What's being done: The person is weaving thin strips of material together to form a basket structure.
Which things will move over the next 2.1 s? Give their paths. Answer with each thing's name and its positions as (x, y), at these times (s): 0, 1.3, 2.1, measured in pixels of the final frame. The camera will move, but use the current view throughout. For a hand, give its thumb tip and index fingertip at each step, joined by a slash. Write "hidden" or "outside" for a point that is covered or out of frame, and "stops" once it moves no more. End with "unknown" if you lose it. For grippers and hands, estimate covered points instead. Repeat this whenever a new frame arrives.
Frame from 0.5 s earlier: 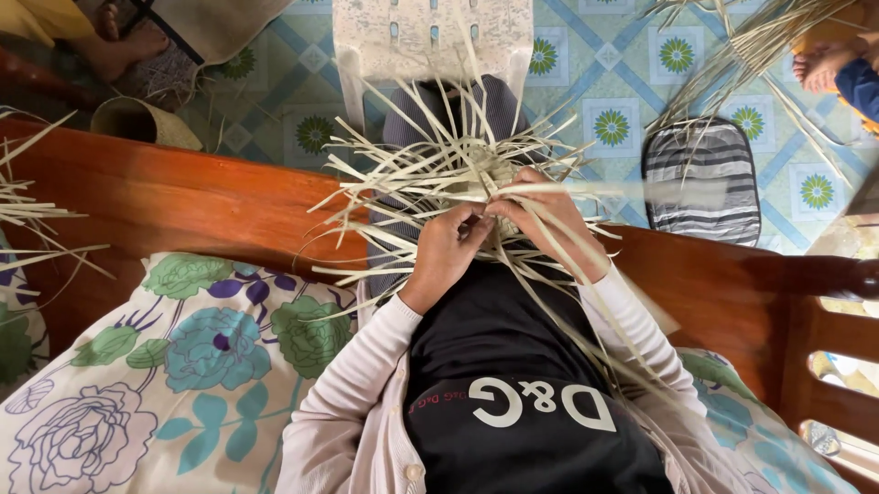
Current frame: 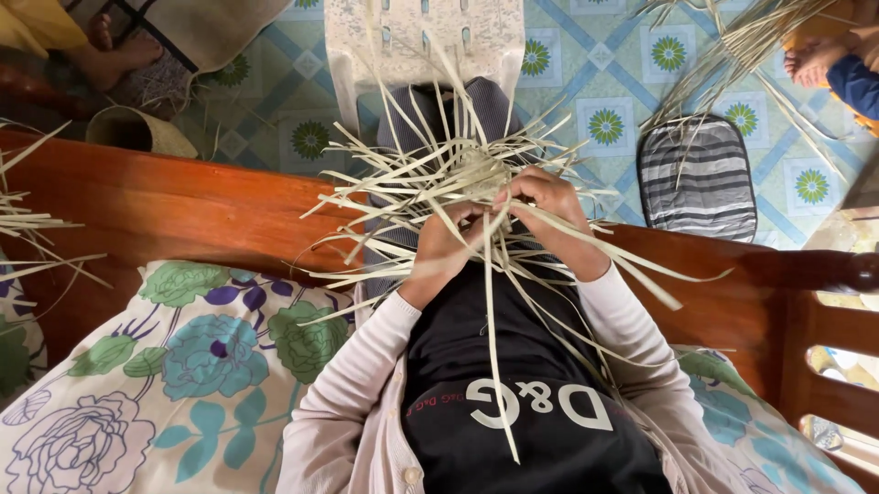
right hand: (491, 208)/(499, 199) (495, 199)/(497, 193) (516, 209)/(517, 197)

